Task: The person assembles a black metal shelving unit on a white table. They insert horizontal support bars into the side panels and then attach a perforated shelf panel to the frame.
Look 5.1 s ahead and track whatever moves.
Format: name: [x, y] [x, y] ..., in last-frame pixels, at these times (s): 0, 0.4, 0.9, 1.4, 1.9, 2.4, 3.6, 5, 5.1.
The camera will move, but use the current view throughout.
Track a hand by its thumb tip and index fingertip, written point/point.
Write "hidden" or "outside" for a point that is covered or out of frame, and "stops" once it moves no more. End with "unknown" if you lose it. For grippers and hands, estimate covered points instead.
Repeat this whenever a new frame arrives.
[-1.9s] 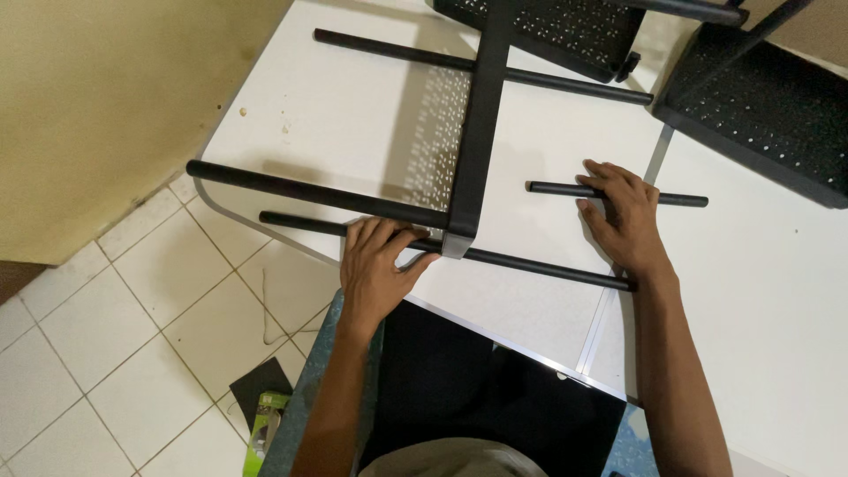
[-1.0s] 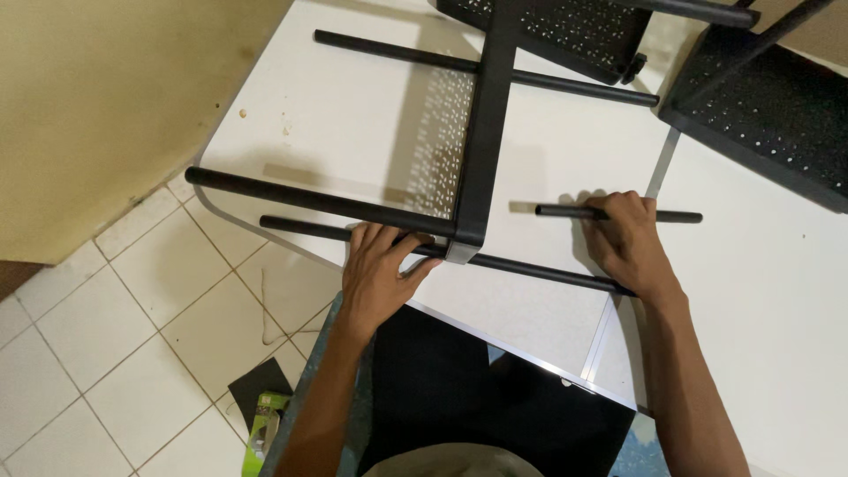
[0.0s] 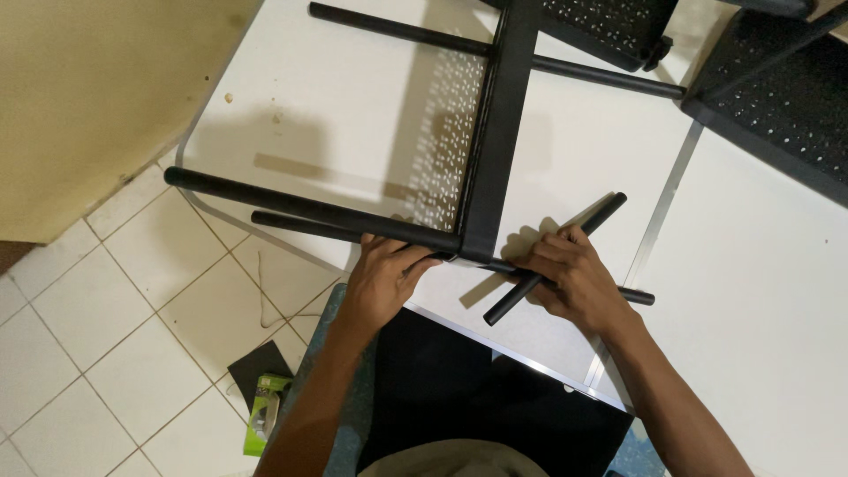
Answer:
black shelf panel with attached rods: [498, 117] [493, 116] [493, 118] [493, 121] [494, 118] [503, 120] [520, 126] [524, 120] [519, 117]
black metal rod: [555, 258] [552, 253] [553, 254] [553, 252] [553, 251] [586, 265] [622, 285] [583, 281] [621, 295]
left hand: [439, 266]/[436, 250] [437, 264]/[436, 238] [337, 239]/[329, 227] [378, 245]/[379, 238] [441, 261]/[442, 251] [400, 257]/[396, 234] [394, 259]/[397, 242] [433, 267]/[433, 239] [390, 261]/[386, 227]
right hand: [523, 295]/[512, 267] [519, 290]/[513, 264] [522, 290]/[514, 264] [519, 290]/[513, 266] [518, 288]/[511, 264] [550, 299]/[541, 268] [578, 300]/[578, 283] [547, 290]/[544, 265] [582, 303]/[580, 272]

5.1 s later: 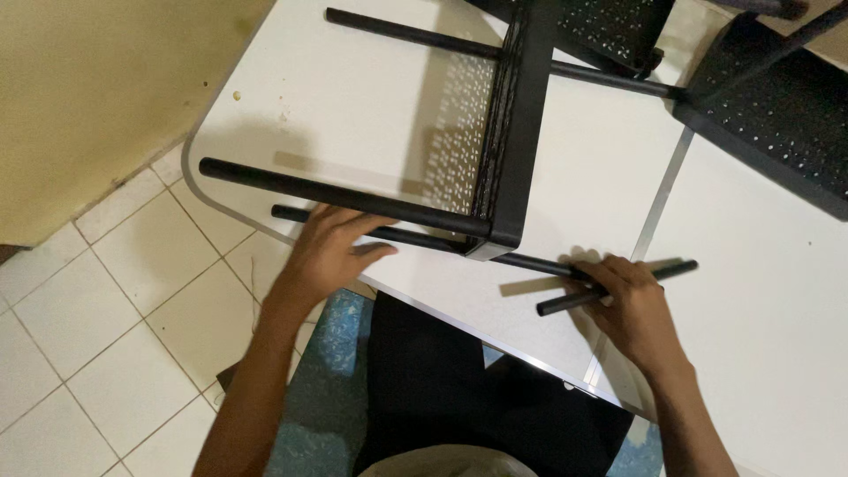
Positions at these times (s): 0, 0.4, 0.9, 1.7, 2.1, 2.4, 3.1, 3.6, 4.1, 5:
black metal rod: [617, 288] [684, 304] [611, 281] [521, 259] [523, 258] [557, 277] [613, 266] [631, 255] [643, 250] [644, 256]
left hand: [395, 255]/[391, 223] [325, 238]/[318, 217] [403, 256]/[401, 237] [455, 261]/[451, 246] [456, 260]/[455, 244] [435, 264]/[428, 241] [482, 252]/[480, 211] [470, 240]/[477, 209] stops
right hand: [580, 296]/[578, 266] [636, 308]/[639, 283] [571, 291]/[568, 274] [490, 274]/[482, 255] [488, 272]/[486, 255] [522, 295]/[526, 261] [572, 266]/[563, 234] [577, 264]/[567, 226] [578, 259]/[576, 233] [573, 258]/[568, 227]

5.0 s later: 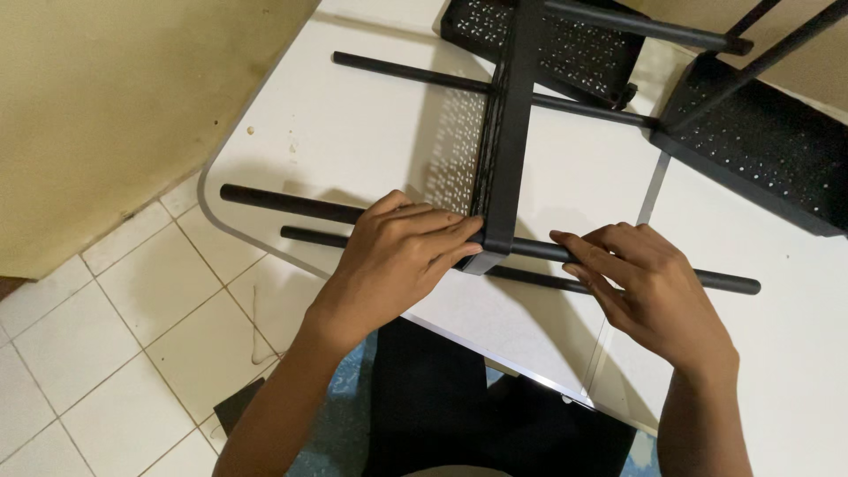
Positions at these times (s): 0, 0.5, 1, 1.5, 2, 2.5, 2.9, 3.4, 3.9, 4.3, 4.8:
black shelf panel with attached rods: [506, 133] [497, 132] [486, 160] [481, 128] [497, 103] [495, 96] [497, 108] [496, 102] [495, 101] [497, 104] [497, 97]
black metal rod: [636, 266] [627, 259] [623, 294] [579, 277] [553, 249] [553, 234] [556, 243] [556, 242] [557, 239] stops
left hand: [475, 253]/[477, 224] [458, 251]/[460, 219] [452, 301]/[460, 272] [442, 291]/[437, 269] [439, 259]/[435, 241] [445, 243]/[437, 226] [447, 246]/[441, 228] [445, 248]/[440, 226] [393, 256]/[377, 218] [456, 261]/[445, 223] [460, 255]/[447, 224]
right hand: [570, 269]/[564, 240] [496, 211]/[513, 213] [476, 243]/[505, 247] [455, 263]/[475, 258] [451, 253]/[455, 240] [506, 244]/[506, 230] [506, 250]/[505, 237] [506, 252]/[504, 235] [510, 250]/[506, 233] [511, 249]/[511, 231] [514, 249]/[511, 223]

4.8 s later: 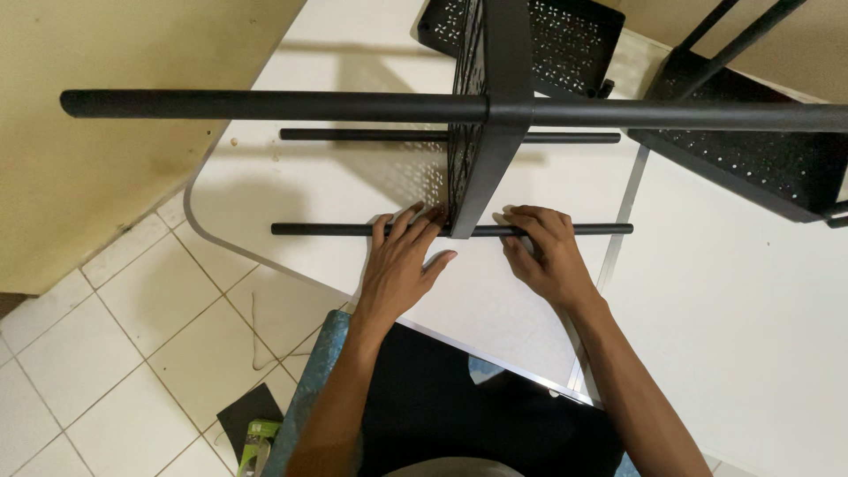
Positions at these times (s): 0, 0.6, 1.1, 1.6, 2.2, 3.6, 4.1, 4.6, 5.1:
black shelf panel with attached rods: [489, 95] [489, 95] [488, 98] [493, 102] [502, 102] [510, 108] [516, 104] [517, 123] [517, 104]
left hand: [455, 254]/[441, 223] [404, 191]/[404, 167] [440, 173]/[437, 127] [447, 172]/[442, 125] [453, 173]/[451, 130] [460, 170]/[455, 128] [468, 177]/[462, 132] [473, 187]/[459, 136] [451, 184]/[454, 141]
right hand: [509, 245]/[504, 220] [511, 216]/[515, 177] [475, 181]/[477, 159] [483, 185]/[483, 172] [519, 190]/[523, 166] [616, 198]/[616, 173] [625, 165]/[635, 145] [629, 156]/[641, 136] [602, 170]/[621, 135]

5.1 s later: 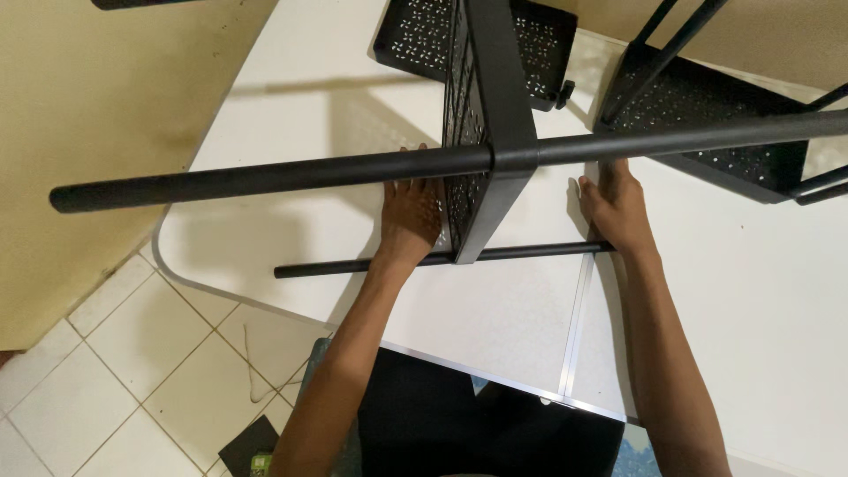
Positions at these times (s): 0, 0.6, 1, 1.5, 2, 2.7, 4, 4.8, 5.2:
black shelf panel with attached rods: [492, 122] [482, 122] [486, 121] [383, 148] [387, 141] [356, 139] [326, 138] [327, 141] [322, 134]
black metal rod: [546, 250] [546, 250] [546, 250] [489, 259] [494, 240] [477, 255] [478, 264] stops
black perforated shelf tray: [517, 50] [517, 50] [517, 50] [517, 50] [467, 27] [481, 84] [663, 218] [628, 234] [678, 278]
left hand: [434, 204]/[433, 161] [413, 228]/[403, 206] [411, 227]/[411, 216] [393, 269]/[372, 226] [424, 264]/[389, 241] [403, 265]/[374, 256] [541, 279]/[538, 256] [545, 275]/[533, 254] [541, 284]/[534, 258]
right hand: [582, 180]/[597, 145] [571, 190]/[587, 167] [575, 192]/[593, 156] [526, 203]/[545, 161] [522, 107]/[519, 94] [573, 201]/[575, 183] [642, 319]/[654, 307] [632, 338]/[629, 332] [689, 385]/[703, 366]

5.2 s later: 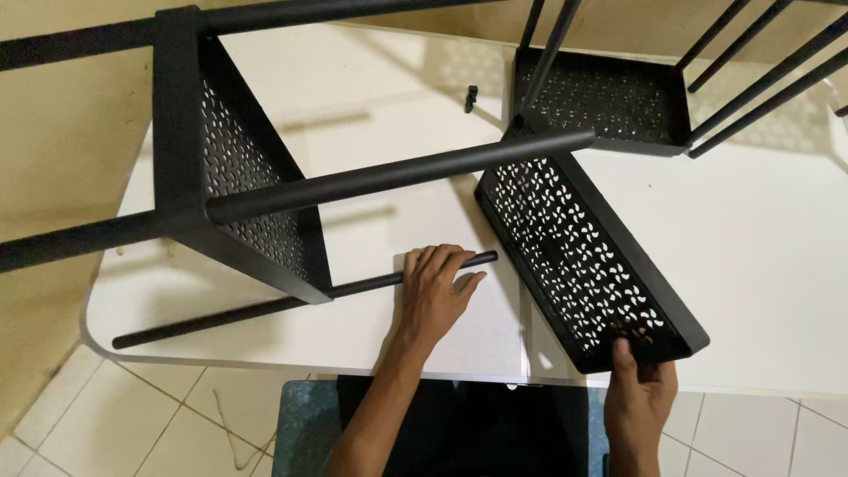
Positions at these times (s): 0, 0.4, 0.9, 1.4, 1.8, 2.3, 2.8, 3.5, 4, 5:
black perforated shelf tray: [580, 249] [617, 270] [676, 247] [636, 181] [590, 139] [575, 138] [571, 141] [569, 147] [564, 145] [566, 141]
left hand: [482, 277]/[471, 255] [555, 305]/[527, 229] [579, 279]/[587, 220] [577, 299]/[551, 228] [473, 269]/[466, 256] [473, 273]/[466, 259] [472, 272]/[464, 259] [472, 272]/[466, 258] [475, 271]/[467, 260] [445, 182]/[451, 168]
right hand: [623, 341]/[631, 321] [695, 325]/[712, 302] [764, 390]/[716, 291] [638, 242]/[678, 207] [556, 214]/[570, 196] [517, 245]/[524, 224] [510, 253]/[510, 234] [508, 255]/[505, 236] [496, 270]/[497, 252] [511, 192]/[503, 181]

